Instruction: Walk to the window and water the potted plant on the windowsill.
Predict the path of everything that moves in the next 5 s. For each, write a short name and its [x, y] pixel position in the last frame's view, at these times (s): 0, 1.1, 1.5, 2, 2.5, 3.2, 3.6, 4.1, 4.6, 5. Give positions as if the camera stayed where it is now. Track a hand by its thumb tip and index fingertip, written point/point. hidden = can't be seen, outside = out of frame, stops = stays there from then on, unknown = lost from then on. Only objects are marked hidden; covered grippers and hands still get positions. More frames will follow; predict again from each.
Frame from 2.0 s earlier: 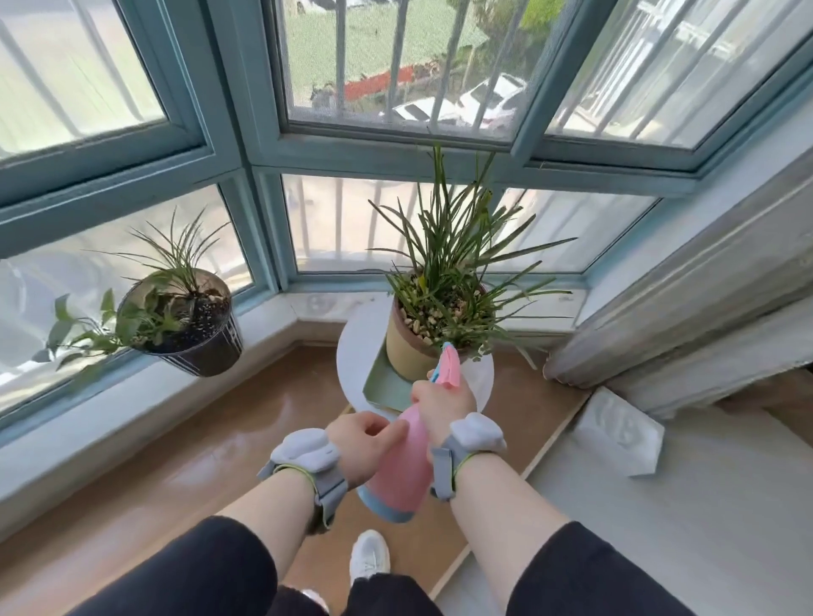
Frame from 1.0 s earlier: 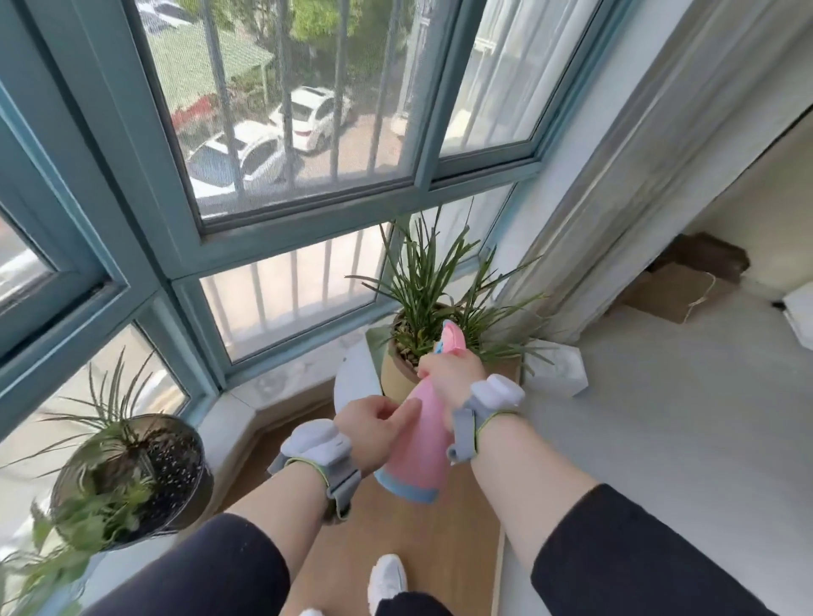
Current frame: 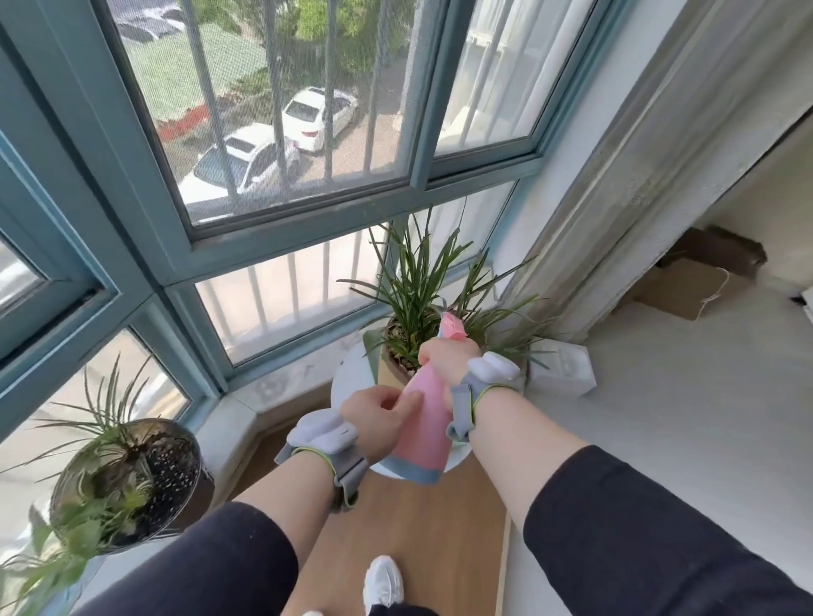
pink spray bottle: [426, 417] [397, 483] [403, 487] [422, 491] [434, 472] [444, 451] [450, 464] [427, 482] [407, 473] [407, 447]
left hand: [414, 383]/[408, 397] [381, 430]/[378, 449] [391, 440]/[388, 453] [415, 444]/[409, 456] [428, 433]/[421, 435] [438, 414]/[430, 416] [444, 425]/[437, 427] [420, 441]/[411, 447] [396, 433]/[391, 442] [395, 420]/[390, 417]
right hand: [422, 360]/[430, 348] [397, 413]/[403, 409] [404, 423]/[412, 415] [433, 434]/[445, 430] [440, 413]/[442, 407] [450, 396]/[449, 388] [456, 409]/[464, 403] [435, 416]/[439, 413] [411, 414]/[412, 408] [409, 391]/[417, 386]

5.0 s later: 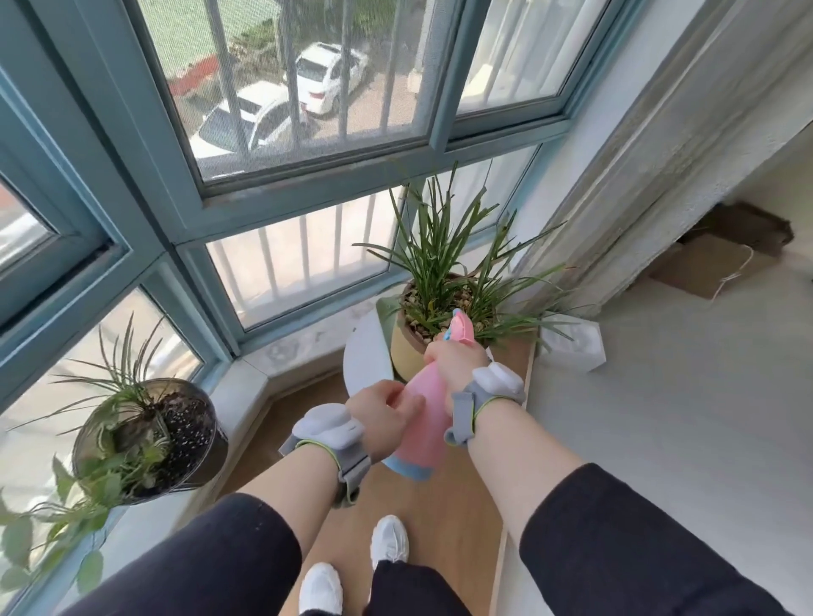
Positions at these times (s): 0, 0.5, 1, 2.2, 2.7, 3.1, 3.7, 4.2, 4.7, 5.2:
pink spray bottle: [427, 414] [417, 444] [427, 471] outside [175, 598] [199, 552] [223, 528] [208, 533] [190, 527] [180, 505]
left hand: [415, 387]/[409, 384] [405, 413]/[399, 412] [409, 440]/[404, 438] outside [134, 609]/outside [169, 557]/[191, 584] [195, 537]/[213, 552] [182, 544]/[204, 557] [163, 537]/[186, 549] [153, 515]/[173, 528]
right hand: [430, 359]/[438, 353] [414, 376]/[422, 369] [423, 410]/[428, 397] [106, 592]/[123, 558] [119, 571]/[131, 541] [155, 534]/[162, 513] [178, 512]/[175, 498] [160, 525]/[153, 515] [146, 513]/[132, 501] [139, 489]/[139, 484]

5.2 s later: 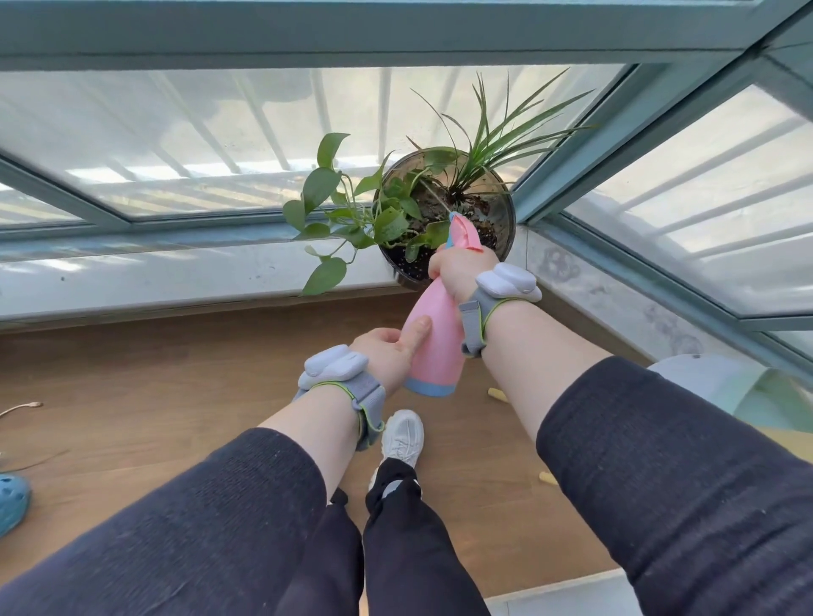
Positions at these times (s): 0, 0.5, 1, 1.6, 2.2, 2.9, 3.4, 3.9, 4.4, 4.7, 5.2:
pink spray bottle: [438, 328] [465, 325] [469, 348] [474, 364] [484, 361] [440, 389] [446, 384] [470, 355] [485, 346] [489, 358] [497, 381]
left hand: [422, 313]/[407, 330] [448, 309]/[429, 323] [456, 332]/[437, 350] [460, 350]/[440, 363] [470, 344]/[452, 360] [426, 376]/[409, 395] [428, 370]/[411, 382] [453, 339]/[432, 353] [470, 330]/[443, 346] [477, 342]/[448, 360] [482, 364]/[452, 381]
right hand: [431, 272]/[435, 268] [465, 261]/[480, 259] [470, 288]/[481, 282] [467, 312]/[479, 306] [484, 307]/[494, 302] [429, 333]/[442, 315] [440, 333]/[455, 323] [471, 290]/[482, 293] [484, 275]/[504, 277] [490, 287]/[495, 283] [498, 310]/[502, 284]

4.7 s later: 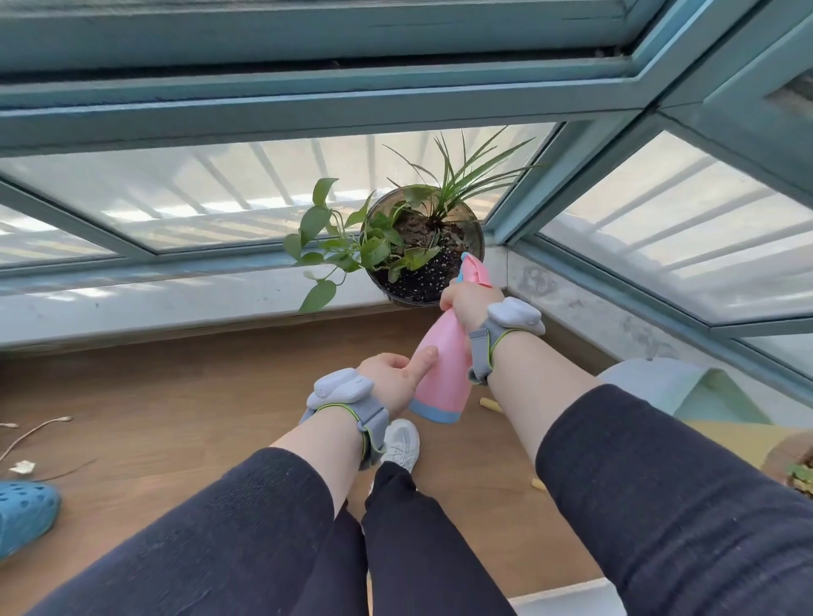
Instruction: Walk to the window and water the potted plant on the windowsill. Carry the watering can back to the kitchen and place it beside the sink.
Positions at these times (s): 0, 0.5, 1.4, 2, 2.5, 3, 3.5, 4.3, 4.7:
pink spray bottle: [446, 357] [447, 373] outside hidden hidden hidden hidden hidden hidden
left hand: [430, 343]/[414, 360] [431, 358]/[415, 376] outside unknown
right hand: [447, 300]/[451, 296] [443, 317]/[452, 297] outside unknown

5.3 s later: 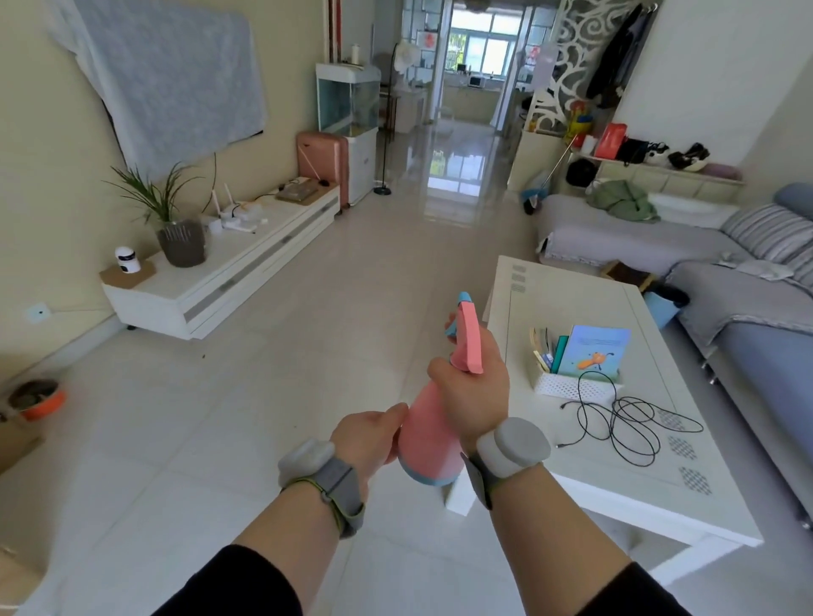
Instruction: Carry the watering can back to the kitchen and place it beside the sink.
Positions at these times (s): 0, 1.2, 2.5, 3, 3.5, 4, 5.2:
pink spray bottle: [434, 418] [456, 210] [483, 152] [487, 142] [499, 135] [499, 129] [502, 118]
left hand: [409, 405]/[409, 431] [447, 205]/[445, 226] [477, 148]/[475, 164] [480, 147]/[479, 148] [492, 139]/[493, 141] [495, 132]/[494, 135] [497, 122]/[497, 124]
right hand: [438, 362]/[446, 322] [460, 187]/[463, 173] [485, 138]/[488, 129] [491, 129]/[493, 123] [501, 123]/[503, 117] [502, 119]/[503, 114] [503, 108]/[505, 104]

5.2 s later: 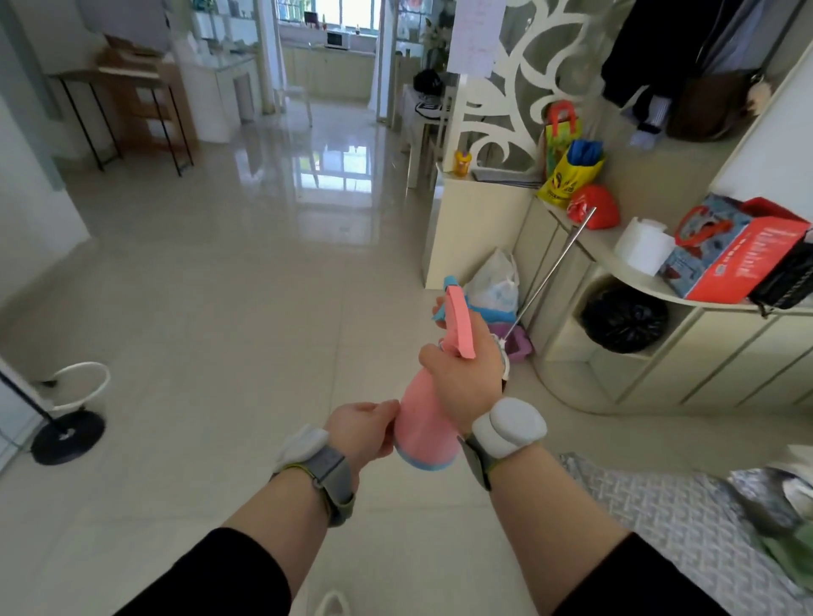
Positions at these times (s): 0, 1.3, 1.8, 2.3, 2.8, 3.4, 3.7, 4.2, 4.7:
pink spray bottle: [429, 404] [391, 173] [382, 144] [389, 123] [379, 105] [385, 94] [386, 91] [383, 75] [389, 70]
left hand: [396, 402]/[402, 418] [379, 181]/[382, 188] [373, 152]/[374, 157] [380, 130]/[382, 131] [373, 110]/[374, 113] [379, 100]/[379, 101] [380, 94]/[381, 98] [378, 82]/[379, 84] [383, 78]/[383, 79]
right hand: [430, 348]/[437, 306] [392, 148]/[394, 130] [382, 125]/[385, 109] [389, 107]/[391, 102] [380, 94]/[382, 84] [386, 83]/[387, 77] [386, 82]/[387, 75] [384, 70]/[386, 61] [387, 65]/[389, 56]

